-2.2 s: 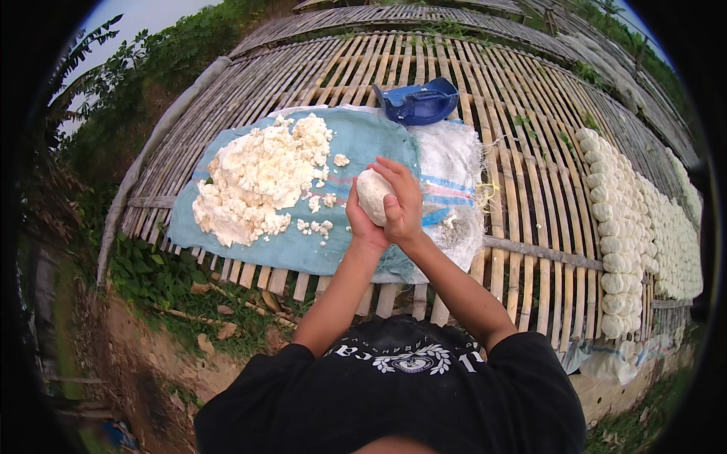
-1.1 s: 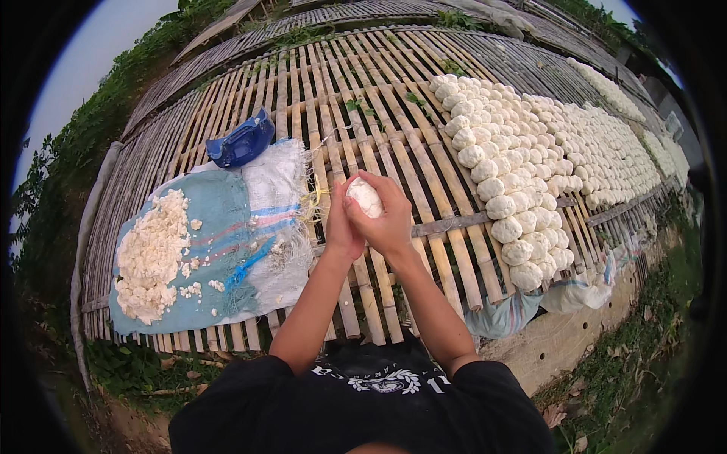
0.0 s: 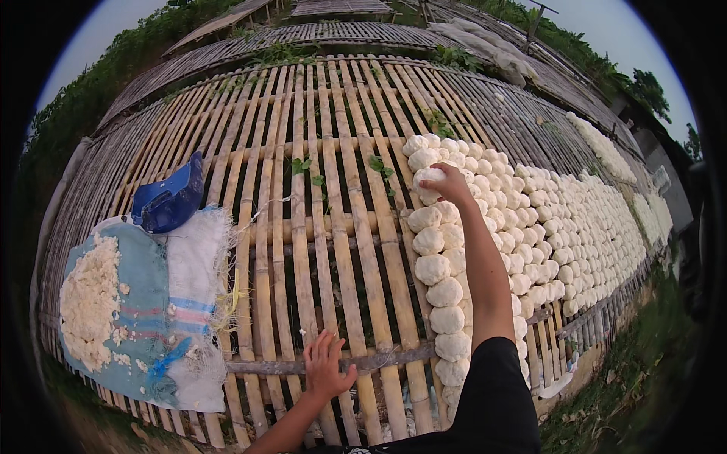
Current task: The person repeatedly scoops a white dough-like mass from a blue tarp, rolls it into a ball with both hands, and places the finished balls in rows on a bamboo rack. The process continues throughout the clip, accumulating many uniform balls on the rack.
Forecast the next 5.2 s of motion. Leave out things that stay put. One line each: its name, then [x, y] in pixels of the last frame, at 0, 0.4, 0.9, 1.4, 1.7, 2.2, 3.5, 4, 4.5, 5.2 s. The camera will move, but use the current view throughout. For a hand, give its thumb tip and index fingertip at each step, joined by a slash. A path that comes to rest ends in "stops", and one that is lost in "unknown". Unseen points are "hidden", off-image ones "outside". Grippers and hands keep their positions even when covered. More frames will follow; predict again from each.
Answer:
white dough ball: hidden hidden hidden hidden hidden [108, 336] [89, 315] [95, 320] [99, 326] [111, 341]
left hand: [352, 365]/[342, 342] [355, 369]/[346, 346] [369, 363]/[357, 341] [259, 376]/[258, 366] [86, 342]/[81, 341] [99, 341]/[95, 341] [79, 316]/[85, 305] [84, 312]/[100, 306] [91, 318]/[99, 307] [96, 329]/[106, 319]
right hand: [421, 185]/[431, 169] [406, 199]/[412, 182] [417, 201]/[423, 183] [253, 326]/[244, 304] [146, 329]/[141, 316] [107, 321]/[110, 307] [80, 315]/[82, 300] [83, 323]/[84, 305] [92, 334]/[91, 304] [92, 327]/[98, 312]

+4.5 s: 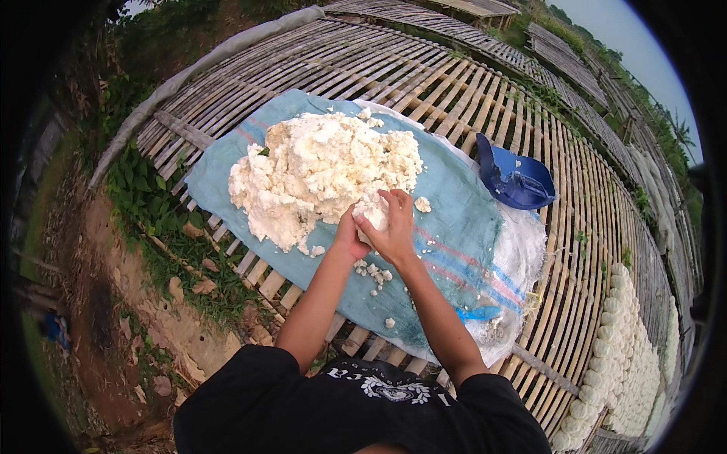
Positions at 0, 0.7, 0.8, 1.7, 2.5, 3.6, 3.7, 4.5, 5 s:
white dough ball: [370, 216] [386, 247] [383, 251] [348, 265] [362, 259] [387, 255] [381, 262] [382, 262] [394, 259]
left hand: [357, 196]/[382, 195] [375, 219]/[382, 215] [376, 224]/[383, 220] [328, 241]/[354, 245] [347, 232]/[371, 235] [366, 222]/[396, 222] [365, 226]/[395, 225] [368, 230]/[404, 229] [373, 234]/[392, 225]
right hand: [360, 218]/[387, 188] [387, 218]/[397, 206] [384, 222]/[392, 206] [465, 221]/[469, 207] [496, 189]/[489, 174] [393, 243]/[400, 222] [393, 250]/[400, 224] [396, 253]/[395, 230] [389, 265]/[404, 237]

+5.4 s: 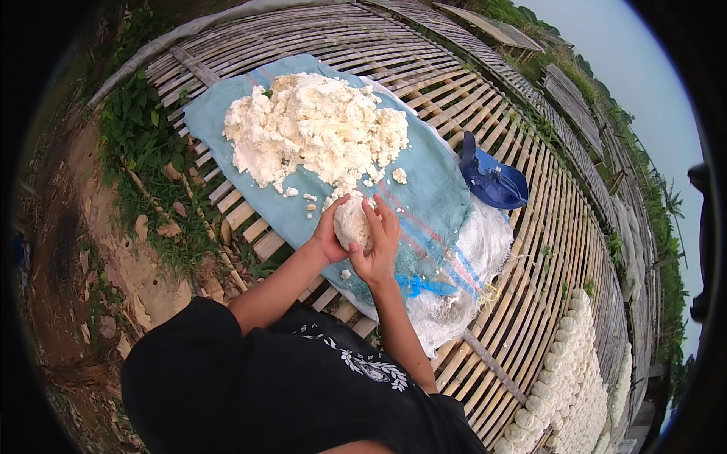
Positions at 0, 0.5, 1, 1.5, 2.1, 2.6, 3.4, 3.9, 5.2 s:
white dough ball: [352, 224] [368, 227] [371, 243] [376, 248] [370, 257] [360, 266] [406, 295] [416, 295] [527, 370]
left hand: [346, 194]/[374, 202] [356, 196]/[380, 198] [376, 207]/[397, 218] [360, 213]/[389, 226] [359, 222]/[385, 225] [362, 230]/[382, 238] [408, 257]/[420, 273] [408, 260]/[421, 269] [529, 347]/[525, 361]
right hand: [352, 227]/[370, 200] [357, 232]/[376, 208] [360, 245]/[383, 221] [370, 249]/[391, 226] [364, 255]/[388, 227] [371, 258]/[384, 232] [418, 280]/[425, 270] [417, 284]/[433, 277] [525, 378]/[536, 360]

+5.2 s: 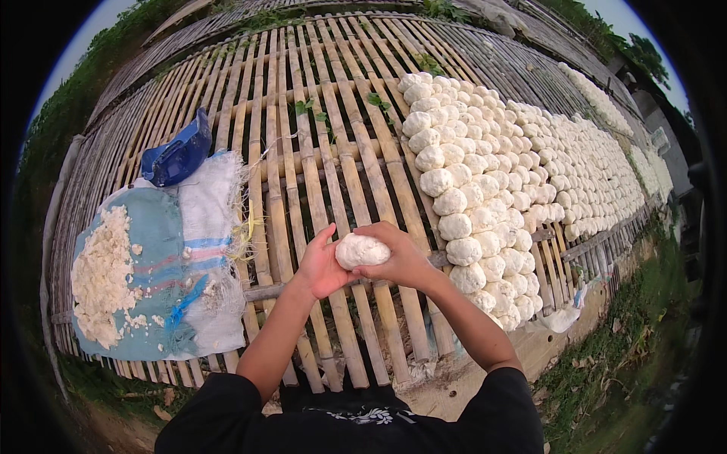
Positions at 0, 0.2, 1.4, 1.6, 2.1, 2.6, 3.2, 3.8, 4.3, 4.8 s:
white dough ball: [361, 252] [407, 181] [393, 119] [391, 111] hidden hidden hidden hidden hidden hidden
left hand: [334, 227]/[365, 236] [321, 232]/[343, 236] [259, 286]/[275, 282] [217, 299]/[226, 296] [122, 283]/[111, 277] [137, 286]/[132, 283] [136, 275]/[133, 270] [129, 287]/[122, 280] [127, 288]/[123, 284] [123, 285]/[128, 283]
right hand: [362, 268]/[359, 231] [412, 170]/[408, 164] [389, 122]/[389, 103] [354, 169]/[351, 152] [317, 309]/[315, 295] [205, 329]/[205, 320] [148, 274]/[147, 267] [127, 262]/[126, 251] [130, 270]/[130, 263] [129, 279]/[135, 266]

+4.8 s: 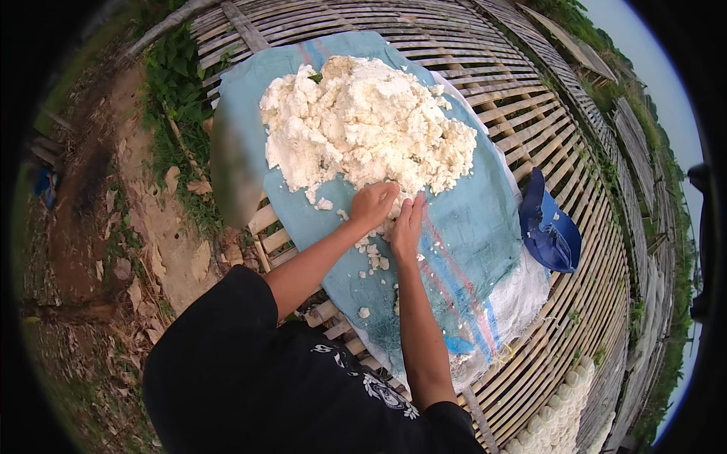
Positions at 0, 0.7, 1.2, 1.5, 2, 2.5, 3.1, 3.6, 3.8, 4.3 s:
white dough ball: [392, 212] [392, 211] [399, 218] [402, 217] [400, 215] [416, 201] [403, 215] [381, 228] [388, 239] [368, 216]
left hand: [395, 188]/[394, 187] [405, 195]/[405, 189] [387, 239]/[416, 206] [388, 234]/[415, 208] [384, 229]/[411, 208] [410, 217]/[425, 187] [405, 204]/[398, 194] [394, 214]/[397, 216] [386, 213]/[394, 218] [354, 186]/[374, 194]
right hand: [411, 201]/[421, 194] [393, 231]/[416, 195] [406, 232]/[414, 212] [405, 230]/[409, 215] [412, 226]/[401, 217] [448, 210]/[441, 202] [412, 224]/[430, 215] [394, 239]/[406, 221] [415, 238]/[417, 226] [403, 215]/[415, 194]

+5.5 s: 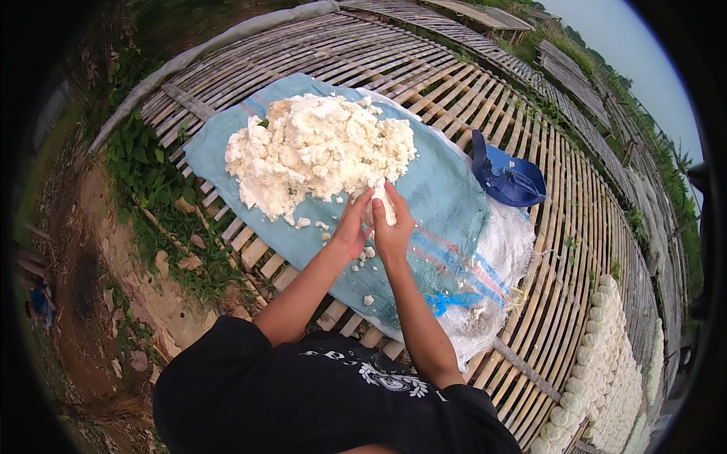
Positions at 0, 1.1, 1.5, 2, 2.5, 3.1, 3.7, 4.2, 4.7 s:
white dough ball: [379, 207] [380, 259] [397, 261] [398, 279] [408, 284] [374, 298] [378, 282] [402, 290] [382, 310]
left hand: [364, 188]/[372, 190] [382, 230]/[406, 235] [386, 235]/[412, 234] [389, 250]/[418, 263] [379, 253]/[406, 254] [351, 262]/[384, 257] [365, 251]/[394, 243] [388, 257]/[415, 265] [384, 280]/[405, 284]
right hand: [370, 202]/[386, 184] [368, 271]/[381, 240] [383, 264]/[407, 239] [381, 279]/[417, 256] [399, 279]/[424, 264] [368, 307]/[398, 276] [379, 286]/[396, 253] [398, 290]/[420, 264] [370, 320]/[392, 296]

